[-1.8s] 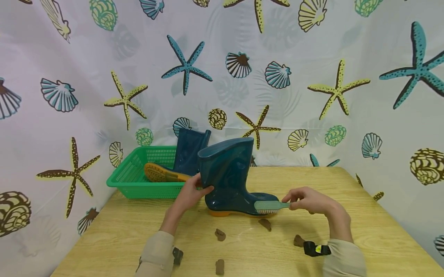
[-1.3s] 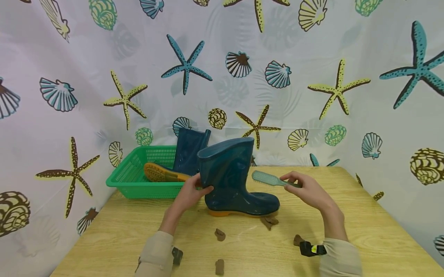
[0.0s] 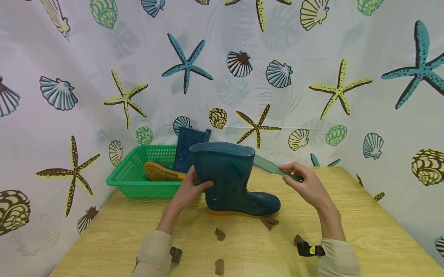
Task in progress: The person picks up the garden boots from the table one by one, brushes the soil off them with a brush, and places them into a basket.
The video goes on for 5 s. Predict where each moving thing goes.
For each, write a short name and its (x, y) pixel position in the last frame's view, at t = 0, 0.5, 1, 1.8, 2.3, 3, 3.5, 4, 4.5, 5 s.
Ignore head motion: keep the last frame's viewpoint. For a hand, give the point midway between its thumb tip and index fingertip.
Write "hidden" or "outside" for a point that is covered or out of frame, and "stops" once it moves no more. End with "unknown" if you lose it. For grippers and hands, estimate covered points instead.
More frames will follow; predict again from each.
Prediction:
blue rubber boot with orange sole: (229, 184) (229, 183) (229, 187) (230, 190) (230, 190) (224, 186) (215, 191) (214, 196) (215, 193) (221, 191)
pale green brush: (275, 168) (275, 170) (263, 175) (252, 178) (253, 178) (262, 175) (262, 175) (261, 176) (262, 179) (265, 178)
brown soil clump: (273, 222) (273, 222) (273, 222) (273, 222) (273, 222) (271, 225) (255, 244) (250, 243) stops
brown soil clump: (266, 224) (266, 224) (266, 224) (266, 224) (266, 224) (263, 224) (248, 250) (260, 267) stops
left hand: (211, 171) (205, 162) (216, 163) (223, 168) (221, 166) (214, 158) (206, 151) (201, 148) (205, 152) (205, 153)
right hand: (279, 171) (279, 172) (267, 176) (258, 180) (259, 179) (267, 177) (267, 176) (267, 177) (268, 178) (272, 178)

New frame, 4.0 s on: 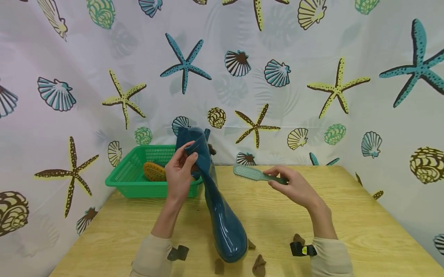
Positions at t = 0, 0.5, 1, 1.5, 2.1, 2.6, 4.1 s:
blue rubber boot with orange sole: (213, 196) (214, 192) (220, 191) stops
left hand: (199, 148) (203, 152) (203, 153) (204, 151) (212, 159) stops

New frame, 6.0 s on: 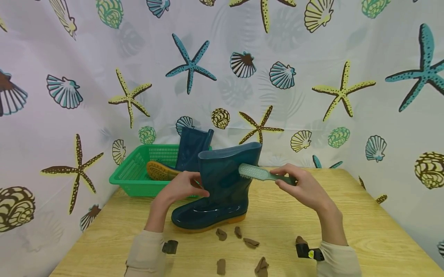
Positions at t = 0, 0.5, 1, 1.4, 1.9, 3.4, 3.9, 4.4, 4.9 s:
blue rubber boot with orange sole: (223, 190) (224, 190) (225, 187) (225, 182) (212, 168) (187, 143) (183, 142) (187, 147) (177, 147)
pale green brush: (266, 175) (267, 174) (268, 174) (271, 167) (272, 166) (263, 171) stops
left hand: (211, 188) (209, 188) (210, 183) (207, 175) (200, 156) (175, 134) (171, 134) (175, 136) (166, 141)

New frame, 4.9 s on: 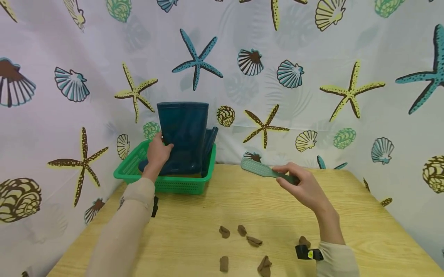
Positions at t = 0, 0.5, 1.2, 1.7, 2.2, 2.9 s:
blue rubber boot with orange sole: (182, 144) (172, 143) (174, 146) stops
pale green brush: (268, 171) (266, 172) (269, 171) (272, 170) (284, 166) (285, 200)
left hand: (171, 137) (169, 155) (176, 157) (196, 153) (213, 159) (229, 172)
right hand: (274, 174) (273, 175) (275, 175) (277, 173) (286, 171) (285, 197)

